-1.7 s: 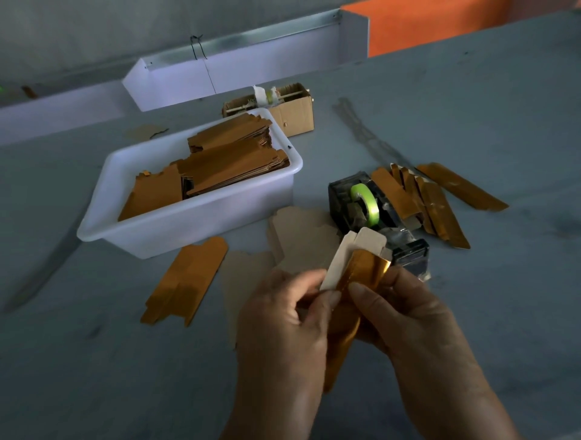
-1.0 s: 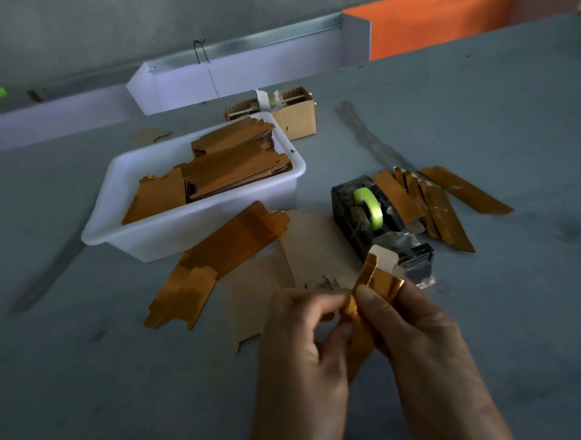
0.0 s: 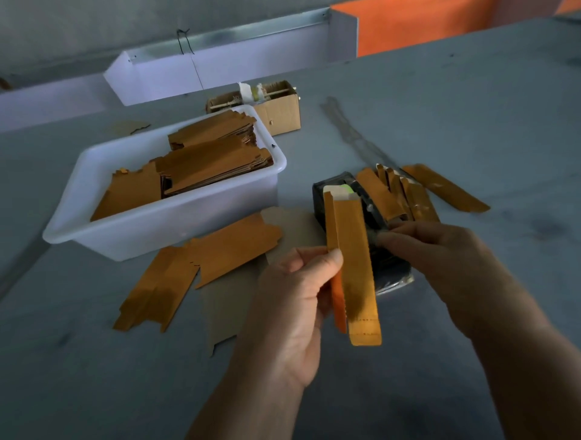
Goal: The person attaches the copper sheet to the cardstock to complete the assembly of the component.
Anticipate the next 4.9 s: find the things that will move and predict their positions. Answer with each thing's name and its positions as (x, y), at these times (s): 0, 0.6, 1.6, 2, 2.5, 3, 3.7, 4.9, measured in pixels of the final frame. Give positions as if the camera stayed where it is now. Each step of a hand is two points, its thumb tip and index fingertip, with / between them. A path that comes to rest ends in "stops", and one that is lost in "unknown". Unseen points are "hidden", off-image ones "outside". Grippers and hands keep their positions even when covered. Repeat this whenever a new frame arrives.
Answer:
copper cardstock box blank: (352, 266) (365, 263) (388, 261) (366, 284) (356, 293) (363, 301) (367, 292) (415, 209)
copper cardstock box blank: (234, 247) (234, 247) (234, 247) (234, 247) (234, 247) (234, 247) (234, 247) (267, 258)
left hand: (343, 254)/(348, 257) (353, 251)/(357, 254) (382, 240)/(383, 242) (370, 265)/(371, 272) (359, 268)/(363, 276) (373, 277)/(373, 281) (359, 268)/(360, 279) (258, 259)/(274, 241)
right hand: (378, 234)/(375, 242) (390, 246)/(387, 253) (412, 264)/(410, 269) (399, 296)/(380, 279) (369, 287)/(373, 217) (351, 277)/(371, 228) (359, 307)/(350, 268) (357, 253)/(347, 238)

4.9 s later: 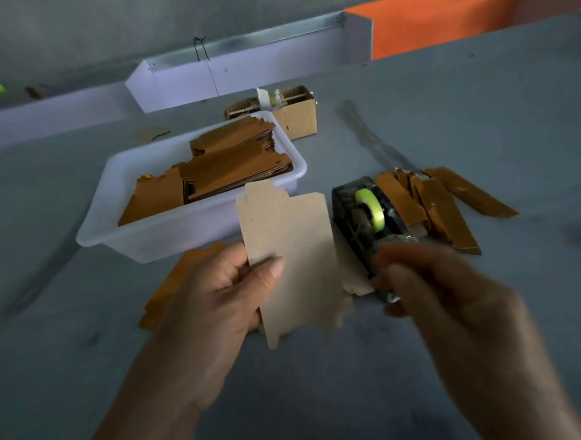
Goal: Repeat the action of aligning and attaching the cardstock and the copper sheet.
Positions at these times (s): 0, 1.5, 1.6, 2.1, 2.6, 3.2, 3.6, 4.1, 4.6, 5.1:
copper cardstock box blank: (292, 263) (321, 279) (324, 274) (359, 324) (368, 303) (367, 321) (367, 314) (393, 285) (411, 286) (405, 271)
left hand: (285, 264)/(299, 246) (340, 274)/(348, 297) (343, 269)/(364, 309) (358, 293)/(388, 296) (353, 329)/(342, 292) (358, 320)/(363, 307) (355, 294)/(361, 304) (373, 267)/(382, 283) (389, 273)/(399, 283) (385, 255)/(392, 268)
right hand: (388, 261)/(375, 245) (304, 342)/(326, 257) (314, 343)/(326, 253) (367, 298)/(350, 286) (355, 297)/(349, 285) (364, 297)/(349, 289) (431, 213)/(433, 231) (395, 243)/(394, 252) (429, 245)/(412, 255) (407, 266)/(411, 274)

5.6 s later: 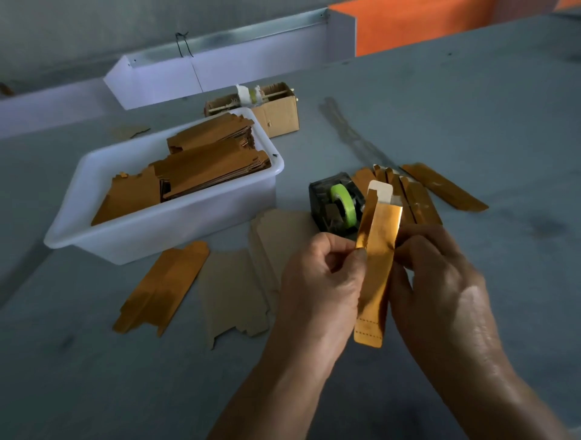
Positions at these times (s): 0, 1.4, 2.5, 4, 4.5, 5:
copper cardstock box blank: (377, 263) (372, 256) (395, 245) (373, 276) (376, 262) (367, 297)
left hand: (365, 240)/(370, 247) (367, 242)/(364, 253) (384, 247)/(383, 253) (367, 263)/(380, 280) (358, 267)/(369, 282) (345, 281)/(365, 290)
right hand: (389, 254)/(390, 262) (384, 271)/(384, 280) (410, 268)/(406, 270) (393, 276)/(353, 268) (363, 292)/(386, 264) (373, 308)/(349, 287)

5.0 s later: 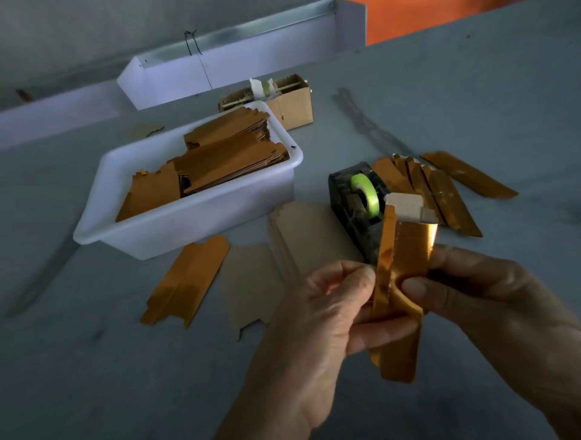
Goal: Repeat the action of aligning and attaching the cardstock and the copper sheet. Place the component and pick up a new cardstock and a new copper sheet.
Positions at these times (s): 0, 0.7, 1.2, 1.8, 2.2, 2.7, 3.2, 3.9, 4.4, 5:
copper cardstock box blank: (402, 286) (398, 285) (486, 168) (438, 194) stops
copper cardstock box blank: hidden hidden (317, 237) (305, 236) (315, 255) (325, 266) (323, 294) (326, 282) (351, 317) (379, 319)
left hand: (377, 270)/(397, 280) (395, 273)/(396, 292) (325, 251)/(325, 238) (300, 274)/(304, 286) (314, 301)/(311, 306) (337, 320)/(321, 262) (343, 291)/(330, 262) (354, 283)/(356, 275) (354, 304)/(375, 286) (369, 292)/(373, 291)
right hand: (409, 297)/(380, 277) (393, 314)/(396, 264) (486, 148)/(478, 137) (449, 236)/(423, 223) (370, 283)/(349, 294) (363, 307)/(357, 304) (358, 313)/(343, 304) (334, 324)/(348, 278) (368, 307)/(364, 277) (381, 304)/(361, 285)

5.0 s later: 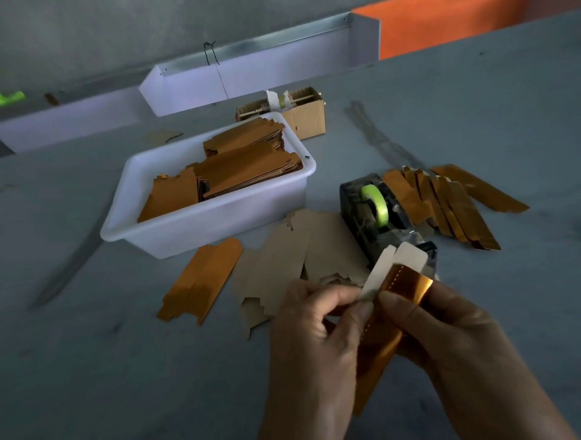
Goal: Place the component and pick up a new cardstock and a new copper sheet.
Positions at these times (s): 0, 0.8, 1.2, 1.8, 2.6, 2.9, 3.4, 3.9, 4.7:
copper cardstock box blank: (386, 322) (394, 309) (379, 310) (401, 272) (371, 263) (397, 255) (392, 261) (392, 280) (395, 281)
left hand: (376, 296)/(381, 295) (375, 315)/(381, 315) (367, 277)/(370, 283) (383, 247)/(395, 254) (356, 246)/(369, 245) (381, 233)/(384, 237) (380, 238)/(388, 245) (386, 260)/(394, 267) (385, 270)/(398, 274)
right hand: (387, 307)/(369, 289) (387, 305)/(371, 300) (429, 242)/(412, 245) (400, 238)/(397, 247) (408, 259)/(411, 269) (403, 264)/(405, 269) (454, 251)/(440, 254) (404, 285)/(383, 263) (384, 288)/(393, 216)

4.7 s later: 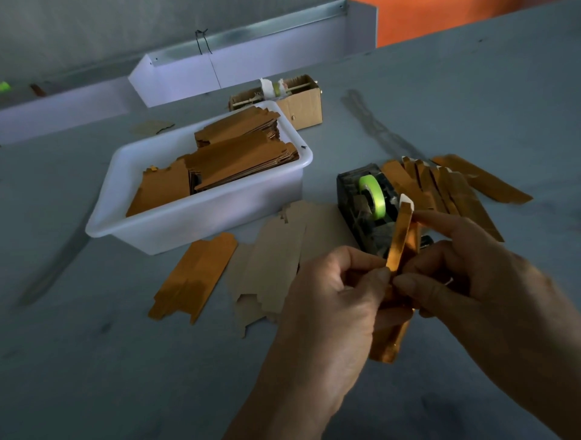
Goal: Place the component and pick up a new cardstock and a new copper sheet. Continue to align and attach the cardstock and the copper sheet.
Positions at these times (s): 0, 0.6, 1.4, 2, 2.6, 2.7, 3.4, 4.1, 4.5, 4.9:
copper cardstock box blank: (398, 277) (401, 266) (436, 200) (421, 192) (423, 190) (425, 190) (425, 193) (445, 212) stops
copper cardstock box blank: (193, 277) (193, 277) (193, 277) (210, 266) (228, 257) (225, 252) (236, 252) (333, 252) (349, 274) (378, 306)
left hand: (387, 265)/(401, 269) (385, 263)/(396, 270) (269, 272)/(241, 250) (267, 278)/(240, 262) (273, 270)/(255, 262) (269, 267)/(256, 266) (245, 260)/(217, 244) (339, 283)/(337, 274) (310, 272)/(312, 254) (329, 284)/(318, 272)
right hand: (386, 283)/(396, 208) (395, 298)/(384, 265) (435, 181)/(426, 170) (435, 188)/(431, 180) (432, 184)/(423, 173) (432, 183)/(424, 174) (419, 184)/(412, 184) (351, 261)/(331, 267) (365, 280)/(339, 264) (384, 288)/(364, 281)

